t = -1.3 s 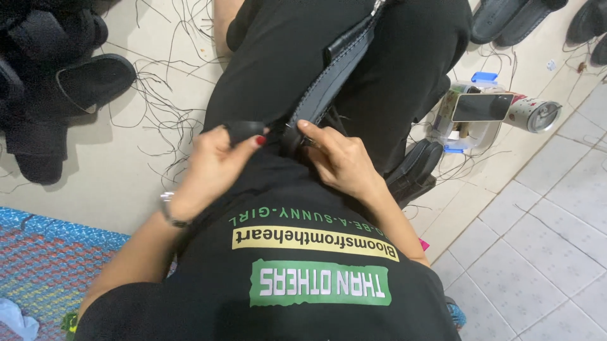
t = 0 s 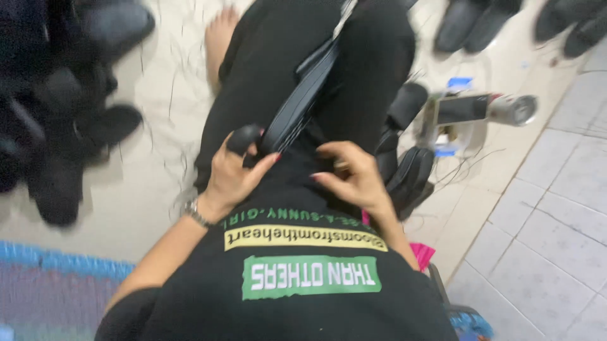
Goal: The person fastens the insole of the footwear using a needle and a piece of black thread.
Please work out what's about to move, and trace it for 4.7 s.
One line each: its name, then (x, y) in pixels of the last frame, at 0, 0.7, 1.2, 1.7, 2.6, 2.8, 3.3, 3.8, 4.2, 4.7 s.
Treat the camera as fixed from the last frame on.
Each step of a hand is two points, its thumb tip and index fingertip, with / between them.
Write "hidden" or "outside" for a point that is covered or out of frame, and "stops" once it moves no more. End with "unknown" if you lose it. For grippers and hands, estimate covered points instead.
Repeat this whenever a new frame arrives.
black slide sandal: (302, 99) (296, 90) (282, 101) (272, 98) (241, 47) (314, 77) (350, 111) (343, 84) (342, 74) (351, 10)
wooden-handled needle awl: (340, 167) (321, 150) (313, 149) (308, 172) (436, 167) (420, 126) (433, 130) (435, 187) (401, 83) (367, 9)
black thread: hidden hidden hidden hidden hidden hidden (400, 59) (386, 79) (414, 89) (316, 19)
left hand: (277, 158)/(260, 146) (285, 156)/(286, 138) (280, 153)/(273, 117) (270, 140)/(252, 117) (207, 127)/(200, 96) (231, 148)/(245, 133) (340, 100)/(327, 92) (389, 140)/(403, 131) (394, 95)/(405, 105) outside
right hand: (320, 172)/(319, 159) (298, 159)/(299, 158) (292, 157)/(291, 156) (297, 171)/(297, 170) (419, 156)/(420, 143) (436, 121)/(422, 82) (409, 113)/(428, 96) (420, 164)/(420, 158) (382, 78)/(391, 54) (347, 6)/outside

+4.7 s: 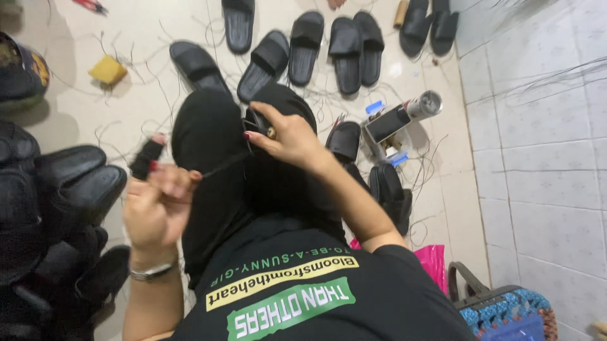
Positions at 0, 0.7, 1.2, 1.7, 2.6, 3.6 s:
black slide sandal: (258, 137) (269, 156) (269, 156) (275, 160) (280, 167) (270, 155)
wooden-handled needle awl: (269, 132) (291, 154) (314, 176) (315, 171) (302, 174) (298, 175)
black thread: (224, 166) (239, 184) (256, 174) (269, 174) stops
left hand: (161, 172)/(157, 141) (175, 201)/(167, 193) (226, 163)/(205, 153) (278, 158)/(271, 144) (292, 160)/(261, 151) (281, 167)/(257, 156)
right hand: (253, 137)/(255, 107) (303, 172)/(293, 155) (318, 179)/(295, 169) (321, 174)/(293, 165) (317, 178)/(294, 169) (299, 183)/(293, 163)

